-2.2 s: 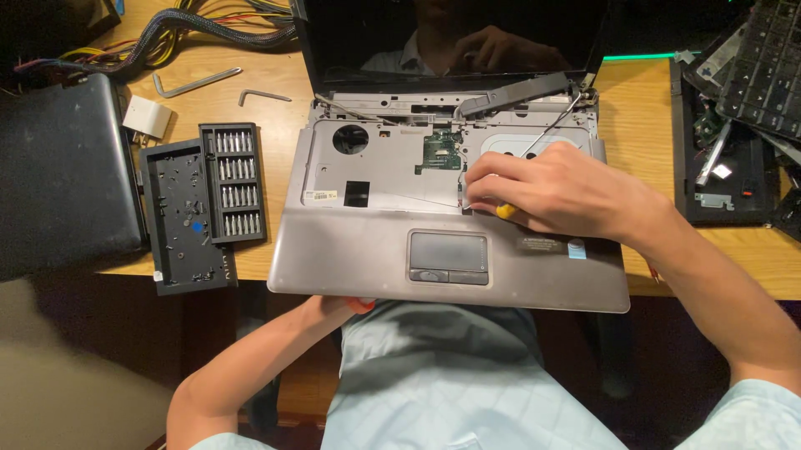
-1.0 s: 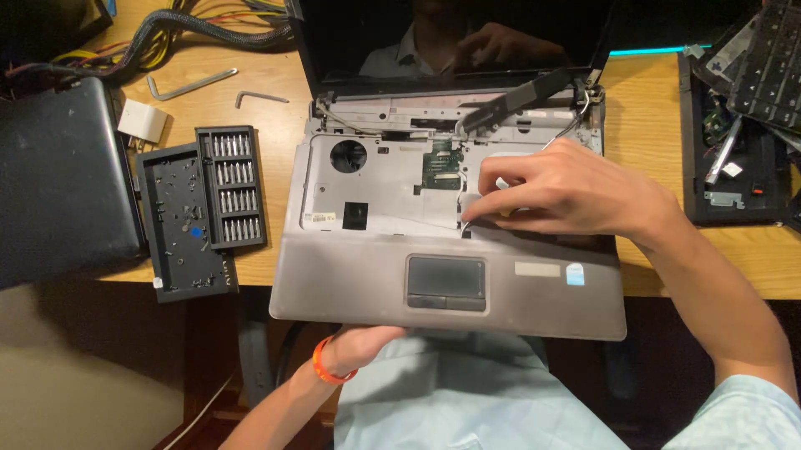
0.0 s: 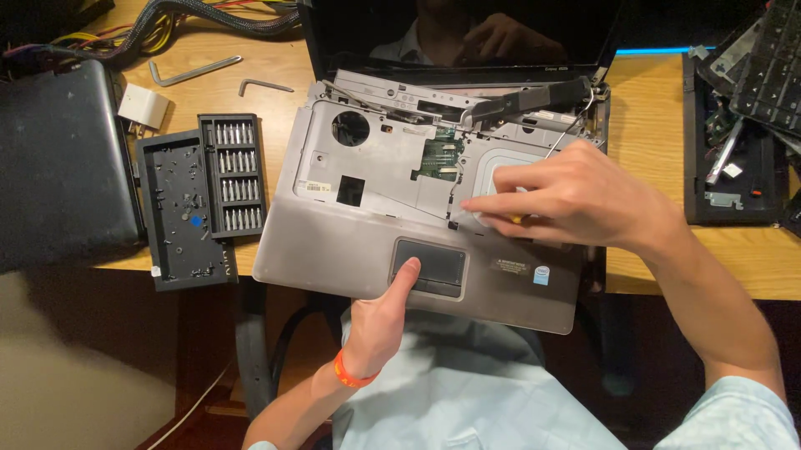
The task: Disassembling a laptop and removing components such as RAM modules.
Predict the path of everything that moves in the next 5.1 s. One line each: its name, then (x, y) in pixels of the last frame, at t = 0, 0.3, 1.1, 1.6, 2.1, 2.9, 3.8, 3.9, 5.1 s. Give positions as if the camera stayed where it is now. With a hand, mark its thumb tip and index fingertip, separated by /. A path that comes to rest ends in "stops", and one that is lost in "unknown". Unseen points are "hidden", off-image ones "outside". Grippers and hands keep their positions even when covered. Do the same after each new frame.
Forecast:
silver palm rest cover with touchpad: (432, 212) (433, 214) (436, 210) (432, 210) (437, 200) (434, 212) (465, 150) (463, 153) (464, 140)
yellow-handled screwdriver: (516, 220) (498, 222) (513, 234) (501, 239) (519, 171) (614, 263) (718, 186) (706, 193) (685, 249)
left hand: (413, 264)/(415, 253) (415, 266)/(419, 253) (418, 265)/(424, 253) (413, 264)/(418, 255) (394, 266)/(408, 253) (374, 273)/(381, 279) (389, 220)/(400, 213) (384, 212)/(385, 203) (397, 199)/(362, 242)
right hand: (497, 222)/(464, 204) (478, 229)/(458, 214) (495, 243)/(455, 225) (487, 240)/(441, 224) (487, 204)/(479, 166) (595, 297)/(568, 250) (648, 177)/(661, 151) (649, 177)/(669, 142) (651, 221)/(656, 206)

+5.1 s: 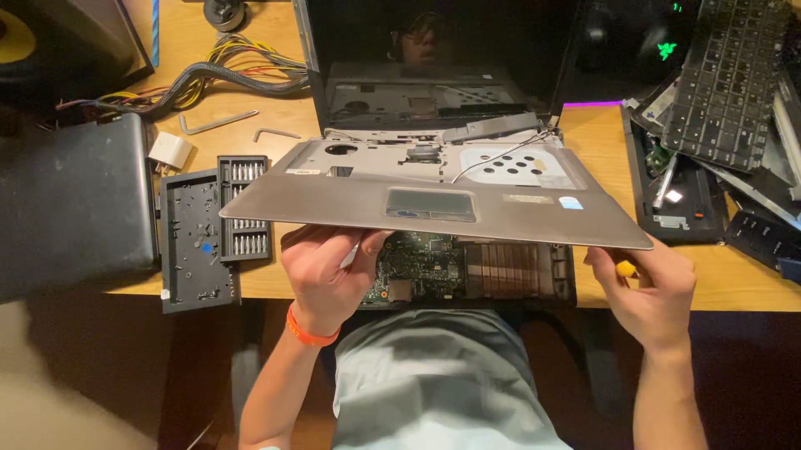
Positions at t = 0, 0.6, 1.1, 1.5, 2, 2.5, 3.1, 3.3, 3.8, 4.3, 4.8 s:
black laptop: (438, 169) (438, 169) (438, 169) (438, 169) (438, 169) (441, 162) (477, 111) (446, 115) (436, 159) (432, 176) (432, 176)
silver palm rest cover with touchpad: (434, 183) (434, 182) (431, 180) (430, 214) (435, 207) (434, 205) (507, 33) hidden hidden hidden hidden
yellow-handled screwdriver: (627, 269) (525, 286) (573, 284) (625, 276) (633, 303) (628, 69) (604, 105) (597, 114) (584, 133) (606, 121) (573, 158)
black vented RAM cover: hidden hidden hidden hidden hidden hidden (407, 158) (407, 158) (407, 158) (407, 158) (401, 174)
left hand: (381, 229)/(351, 265) (382, 228)/(362, 246) (375, 230)/(356, 247) (391, 346)/(381, 320) (370, 265)/(391, 233) (368, 256)/(390, 230) (368, 106)/(369, 33) (372, 52)/outside (378, 88)/(379, 59) (416, 154)/(397, 125) (416, 203)/(406, 177)
right hand: (596, 247)/(598, 234) (502, 325)/(497, 262) (517, 311)/(504, 269) (536, 292)/(542, 287) (550, 290)/(571, 293) (588, 62)/(612, 34) (587, 60)/(580, 65) (557, 103)/(553, 87) (573, 148)/(591, 153) (574, 120)/(573, 128) (538, 148)/(527, 144)

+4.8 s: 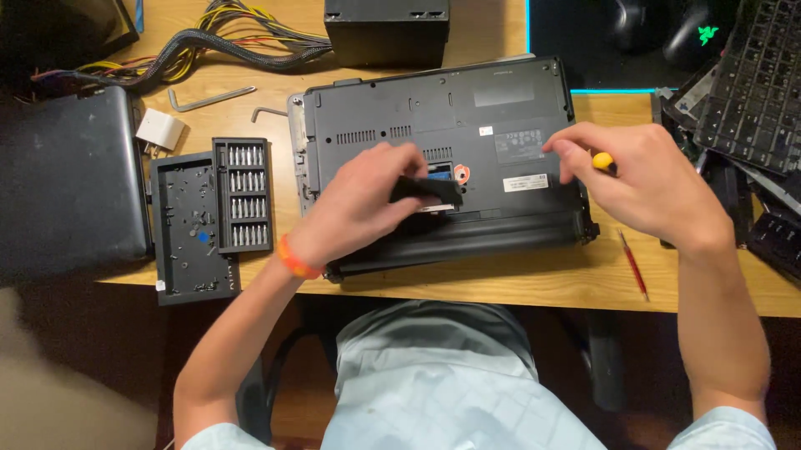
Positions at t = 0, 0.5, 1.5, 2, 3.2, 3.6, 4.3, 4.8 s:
yellow-handled screwdriver: (605, 162) (499, 204) (555, 101) (488, 80) (481, 84) (485, 84) (490, 80) (494, 78)
black vented RAM cover: (423, 190) (330, 157) (309, 156) (316, 157) (365, 175) (377, 180) (377, 180) (371, 176)
left hand: (426, 204)/(416, 175) (340, 160)/(334, 137) (303, 156)/(292, 121) (311, 157)/(301, 122) (362, 182)/(362, 134) (392, 139)/(390, 134) (446, 97)/(456, 94) (391, 199)/(397, 160)
right hand: (566, 149)/(552, 142) (469, 211)/(457, 183) (572, 69)/(548, 102) (496, 57)/(492, 71) (485, 65)/(481, 78) (487, 70)/(483, 79) (487, 62)/(487, 71) (514, 54)/(493, 67)

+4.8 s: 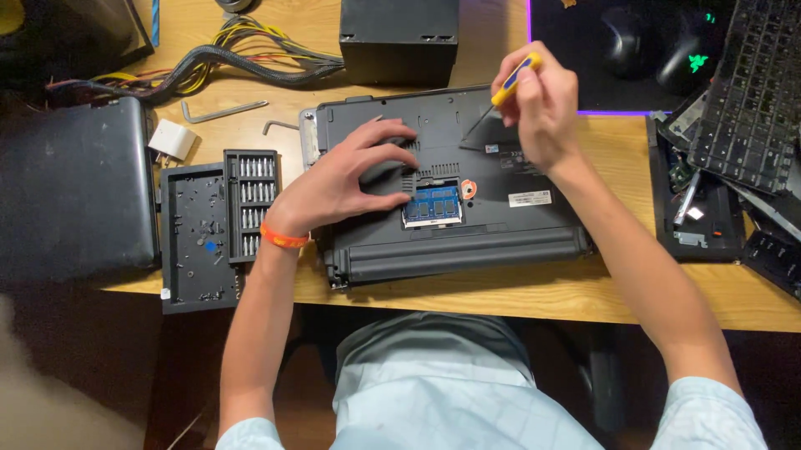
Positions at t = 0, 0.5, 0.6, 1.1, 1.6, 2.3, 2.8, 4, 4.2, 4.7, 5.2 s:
yellow-handled screwdriver: (503, 94) (453, 185) (450, 186) (453, 180) (453, 191) (443, 193) (466, 189) (480, 186) (472, 200) (466, 193) (471, 197)
black vented RAM cover: (386, 183) (377, 170) (375, 174) (374, 171) (381, 182) (378, 184) (378, 190) (370, 196) stops
left hand: (404, 205)/(411, 167) (392, 194)/(402, 180) (387, 199)/(398, 191) (389, 195)/(397, 191) (394, 207)/(394, 209) (381, 210)/(392, 211) (396, 215)/(405, 215) (381, 219)/(392, 219) (380, 221)/(403, 213) (396, 229)/(404, 226) (387, 229)/(405, 223)
right hand: (523, 73)/(503, 84) (447, 201)/(435, 191) (442, 204)/(432, 193) (433, 205)/(436, 190) (433, 199)/(443, 195) (428, 203)/(441, 196) (446, 200)/(452, 195) (464, 199)/(457, 197) (455, 213)/(448, 200) (443, 211)/(444, 195) (451, 206)/(443, 197)

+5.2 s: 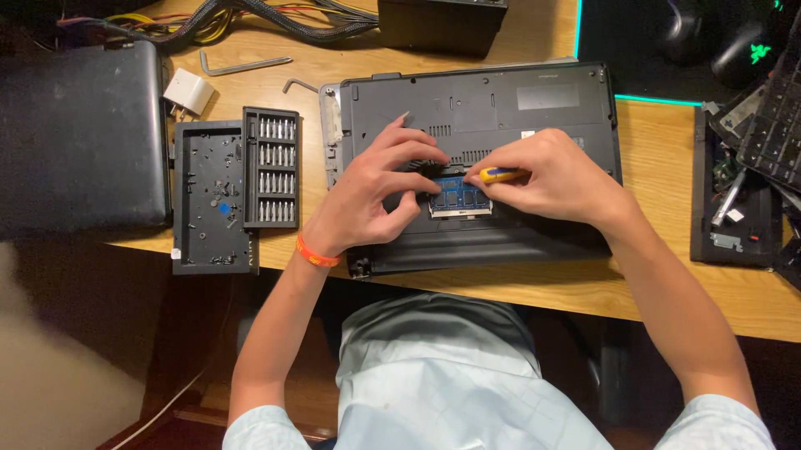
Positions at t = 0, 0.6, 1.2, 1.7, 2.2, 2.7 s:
yellow-handled screwdriver: (502, 175) (487, 179) (476, 169) (480, 181) (529, 125) (517, 133)
black vented RAM cover: (407, 167) (406, 152) stops
blue RAM module: (458, 193) (458, 193) (451, 191) (449, 189) (493, 141) (486, 144)
left hand: (411, 202)/(431, 198) (416, 210)/(428, 198) (398, 224)/(426, 201) (386, 203)/(424, 186) (426, 196)/(428, 182) (453, 211)/(442, 184)
right hand: (479, 183)/(471, 172) (473, 192)/(464, 176) (463, 182)/(464, 170) (457, 204)/(461, 185) (494, 137)/(503, 135) (489, 142)/(493, 143)

